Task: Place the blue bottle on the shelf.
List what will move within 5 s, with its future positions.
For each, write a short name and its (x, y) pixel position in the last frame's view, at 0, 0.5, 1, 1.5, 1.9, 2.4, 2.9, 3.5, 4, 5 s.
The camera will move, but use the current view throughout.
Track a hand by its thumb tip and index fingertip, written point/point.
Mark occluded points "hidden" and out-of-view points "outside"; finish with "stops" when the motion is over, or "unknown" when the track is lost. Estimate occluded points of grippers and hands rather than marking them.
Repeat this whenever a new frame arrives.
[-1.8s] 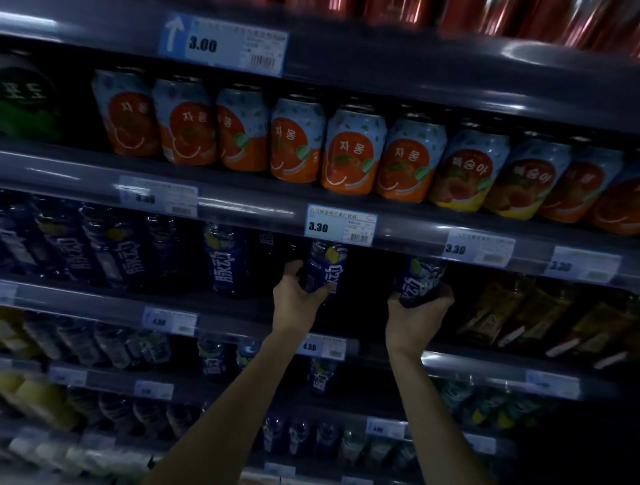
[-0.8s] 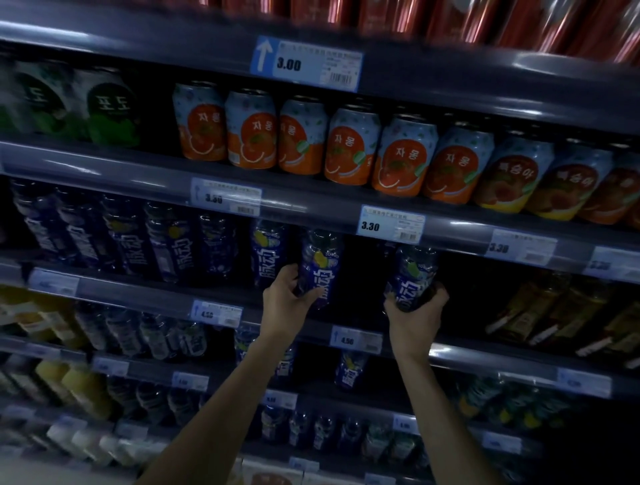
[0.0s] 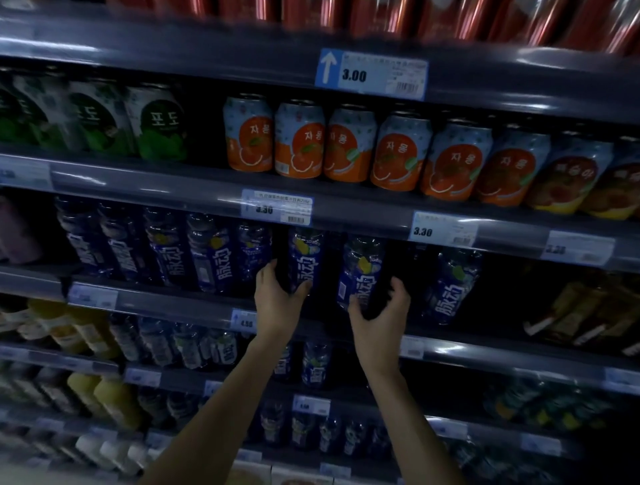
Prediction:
blue bottle with lime label: (450, 285) (450, 285) (450, 285) (450, 285) (450, 285) (450, 285) (453, 280) (453, 276) (460, 302) (381, 399)
blue bottle with yellow fruit label: (360, 273) (362, 273) (371, 274) (384, 277) stops
blue bottle with yellow fruit label: (304, 260) (306, 260) (315, 264) (331, 270) (340, 271) stops
left hand: (308, 279)/(274, 259) (310, 273)/(282, 255) (320, 280)/(292, 260) (338, 288)/(312, 268) (346, 291)/(320, 270) (351, 307)/(334, 289) (408, 351)/(392, 322) (405, 341)/(386, 317) (394, 338)/(376, 313) (313, 390)/(297, 364)
right hand: (352, 295)/(391, 276) (344, 290)/(381, 276) (353, 290)/(389, 279) (367, 291)/(401, 282) (366, 293)/(400, 283) (416, 308)/(425, 294) (430, 294)/(471, 287) (429, 290)/(463, 282) (432, 314)/(475, 298) (356, 417)/(393, 395)

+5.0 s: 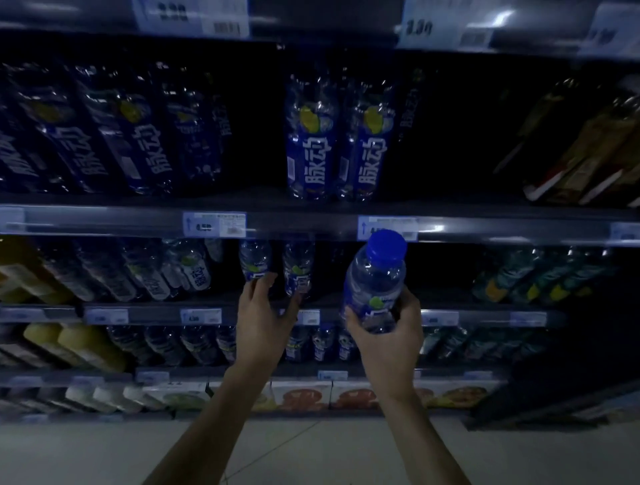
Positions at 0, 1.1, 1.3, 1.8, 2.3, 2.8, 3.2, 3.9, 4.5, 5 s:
blue bottle with lime label: (374, 285) (335, 265) stops
blue bottle with lime label: (256, 260) (255, 264) (255, 263) (256, 263) (256, 263) (261, 265) (262, 266) (261, 266) (262, 269) (267, 270)
left hand: (296, 292)/(275, 269) (268, 288)/(246, 271) (266, 287)/(244, 270) (267, 286)/(238, 266) (264, 282)/(242, 266) (270, 284)/(253, 269) (270, 284)/(252, 266) (271, 286)/(255, 271) (283, 295)/(254, 277) (345, 329)/(334, 302)
right hand: (348, 310)/(386, 281) (321, 281)/(345, 263) (321, 281)/(346, 262) (304, 294)/(319, 283) (287, 280)/(316, 273) (288, 283)/(311, 281) (308, 285)/(325, 281) (320, 286)/(335, 283) (347, 292)/(368, 284) (356, 278)/(389, 270)

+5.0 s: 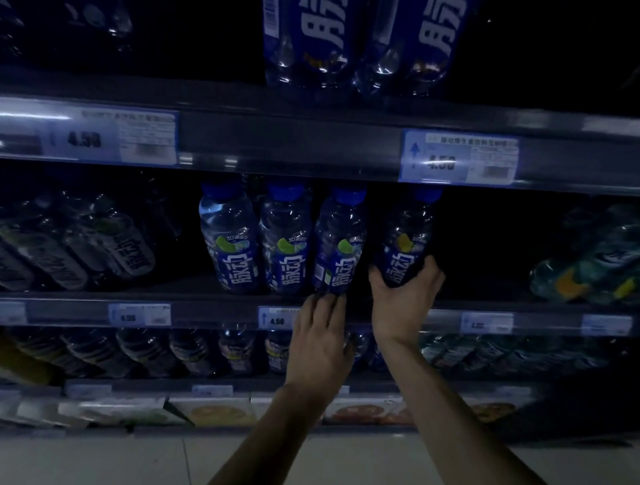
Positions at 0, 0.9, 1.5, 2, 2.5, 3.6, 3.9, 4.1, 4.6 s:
blue bottle with yellow fruit label: (406, 240) (415, 248) (476, 284) (631, 63) outside outside outside outside outside
left hand: (354, 338)/(339, 298) (368, 310)/(348, 285) (412, 258)/(386, 217) (447, 164)/(412, 72) (432, 172)/(396, 116) (422, 169)/(390, 91) (415, 178)/(390, 89) (410, 181)/(382, 82) (410, 169)/(381, 79)
right hand: (372, 263)/(421, 252) (388, 268)/(423, 251) (421, 326)/(478, 292) (533, 141)/(596, 112) outside outside outside (512, 22)/(564, 6) (510, 20)/(560, 11)

